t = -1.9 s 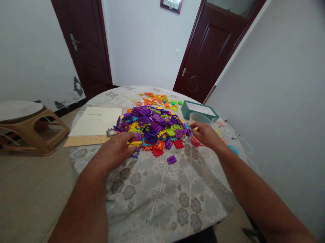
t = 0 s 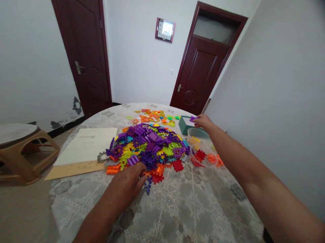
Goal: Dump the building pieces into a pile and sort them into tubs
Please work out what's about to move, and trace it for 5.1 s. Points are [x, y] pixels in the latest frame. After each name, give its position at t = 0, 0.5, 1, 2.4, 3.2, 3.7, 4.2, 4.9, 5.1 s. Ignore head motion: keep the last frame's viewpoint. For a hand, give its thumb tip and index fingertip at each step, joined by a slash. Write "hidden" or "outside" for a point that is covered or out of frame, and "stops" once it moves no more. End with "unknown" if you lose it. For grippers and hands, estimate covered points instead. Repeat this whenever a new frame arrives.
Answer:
bunch of dark purple gear plates: [150, 161] [150, 161] [150, 161] [150, 166] [162, 171] [160, 169] [152, 164] [161, 173] [165, 175]
left hand: [144, 177]/[145, 175] [144, 177]/[145, 176] [144, 179]/[146, 175] [145, 178]/[145, 167] [156, 175]/[158, 163] [152, 170]/[152, 174] [150, 168]/[147, 170] [155, 177]/[153, 180] [159, 178]/[157, 182]

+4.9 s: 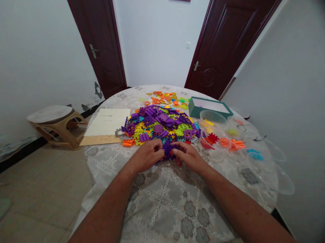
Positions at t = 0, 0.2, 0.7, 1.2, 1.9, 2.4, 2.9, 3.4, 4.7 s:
bunch of dark purple gear plates: [168, 149] [172, 151] [181, 143] [180, 145] [176, 150] [206, 102] hidden hidden hidden
purple toothed frame: hidden hidden hidden hidden hidden [176, 146] [176, 146] [179, 147] [207, 102]
left hand: [162, 152]/[160, 154] [166, 153]/[164, 156] [168, 161]/[172, 152] [160, 148]/[165, 143] [173, 151]/[173, 149] [169, 148]/[170, 149] [166, 149]/[167, 149] [172, 157]/[175, 151] [170, 153]/[173, 151]
right hand: [172, 151]/[170, 147] [174, 149]/[173, 149] [187, 140]/[187, 140] [183, 144]/[183, 144] [178, 153]/[176, 148] [202, 105]/[205, 100] [188, 137]/[183, 135] [180, 153]/[176, 146] [208, 109]/[206, 102]

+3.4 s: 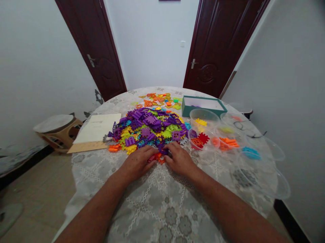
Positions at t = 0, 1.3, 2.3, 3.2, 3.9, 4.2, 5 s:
purple toothed frame: [165, 150] [192, 101] hidden hidden hidden hidden hidden
red round gear: [172, 148] [172, 148] [173, 150] [173, 152] [182, 135] [201, 139] [198, 141]
orange toothed frame: [160, 159] [160, 159] [170, 148] [174, 148] [186, 130] [207, 132] hidden
left hand: [156, 162]/[160, 155] [156, 156]/[159, 154] [162, 163]/[164, 159] [155, 155]/[160, 149] [154, 147]/[156, 148] [144, 140]/[145, 140] [152, 160]/[156, 158]
right hand: [166, 156]/[163, 149] [193, 108]/[193, 101] [175, 147]/[172, 143] [173, 148]/[174, 147] [186, 135]/[186, 129] [206, 134]/[208, 129] [162, 162]/[160, 161]

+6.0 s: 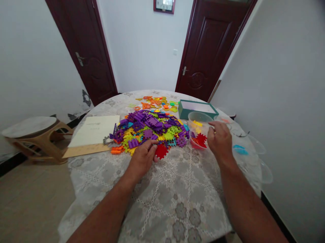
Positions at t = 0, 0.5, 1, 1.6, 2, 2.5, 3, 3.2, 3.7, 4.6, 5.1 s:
orange ridged block: [207, 137] [220, 141] stops
red square toothed plate: [161, 151] [167, 150] [196, 132] [199, 137] [200, 140] stops
bunch of dark purple toothed frames: [146, 159] [146, 159] [146, 159] [146, 162] [162, 160] [162, 150] [161, 150] [161, 150] [158, 151] [154, 150] [154, 150]
left hand: [157, 145]/[159, 143] [163, 150]/[165, 148] [138, 153]/[141, 152] [139, 167]/[144, 165] [157, 164]/[157, 162] [151, 153]/[152, 147] [148, 151]/[152, 145] [148, 148]/[152, 142] [145, 144]/[149, 140] [145, 143]/[148, 140] [147, 145]/[150, 143]
right hand: [210, 129]/[207, 124] [171, 152]/[165, 150] [197, 134]/[193, 130] [191, 137]/[189, 135] [166, 155]/[163, 153] [168, 152]/[164, 151] [166, 153]/[163, 152] [165, 153]/[163, 151] [165, 157]/[165, 156] [162, 157]/[161, 155] [162, 157]/[161, 155]

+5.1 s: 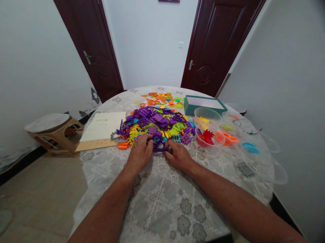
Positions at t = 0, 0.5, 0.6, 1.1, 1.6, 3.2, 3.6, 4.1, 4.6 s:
bunch of dark purple toothed frames: [159, 146] [161, 146] [161, 145] [165, 142] [168, 144] hidden hidden hidden hidden
left hand: [152, 140]/[155, 139] [157, 142]/[158, 141] [155, 140]/[156, 138] [160, 141]/[160, 139] [167, 146]/[167, 143] [166, 154]/[170, 151] [166, 153]/[170, 151] [154, 143]/[157, 136] [157, 150]/[160, 145]
right hand: [167, 153]/[166, 151] [166, 153]/[165, 150] [167, 152]/[166, 150] [169, 149]/[167, 138] [169, 148]/[168, 144] [213, 94]/[212, 91] [177, 138]/[172, 136] [177, 143]/[173, 137] [175, 141]/[173, 132]

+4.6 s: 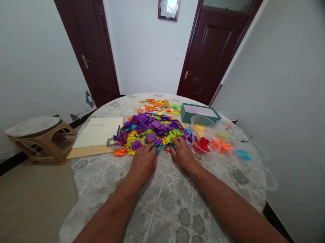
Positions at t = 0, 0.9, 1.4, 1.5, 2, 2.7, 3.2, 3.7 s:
lime green gear plates: hidden [164, 148] [168, 152] [167, 152] [162, 147] [147, 142] [142, 139] [147, 141]
light blue toothed frame: hidden hidden hidden hidden hidden [151, 160] [153, 159] [157, 154]
left hand: [155, 157]/[158, 152] [159, 160]/[159, 154] [161, 162]/[163, 151] [160, 161]/[163, 149] [159, 152]/[158, 152] [153, 145]/[145, 134] [145, 145]/[136, 131] [149, 146]/[142, 133]
right hand: [172, 148]/[171, 139] [172, 152]/[168, 150] [173, 155]/[169, 145] [171, 156]/[167, 146] [173, 152]/[169, 144] [170, 156]/[162, 149] [158, 165]/[156, 161] [170, 151]/[171, 154]

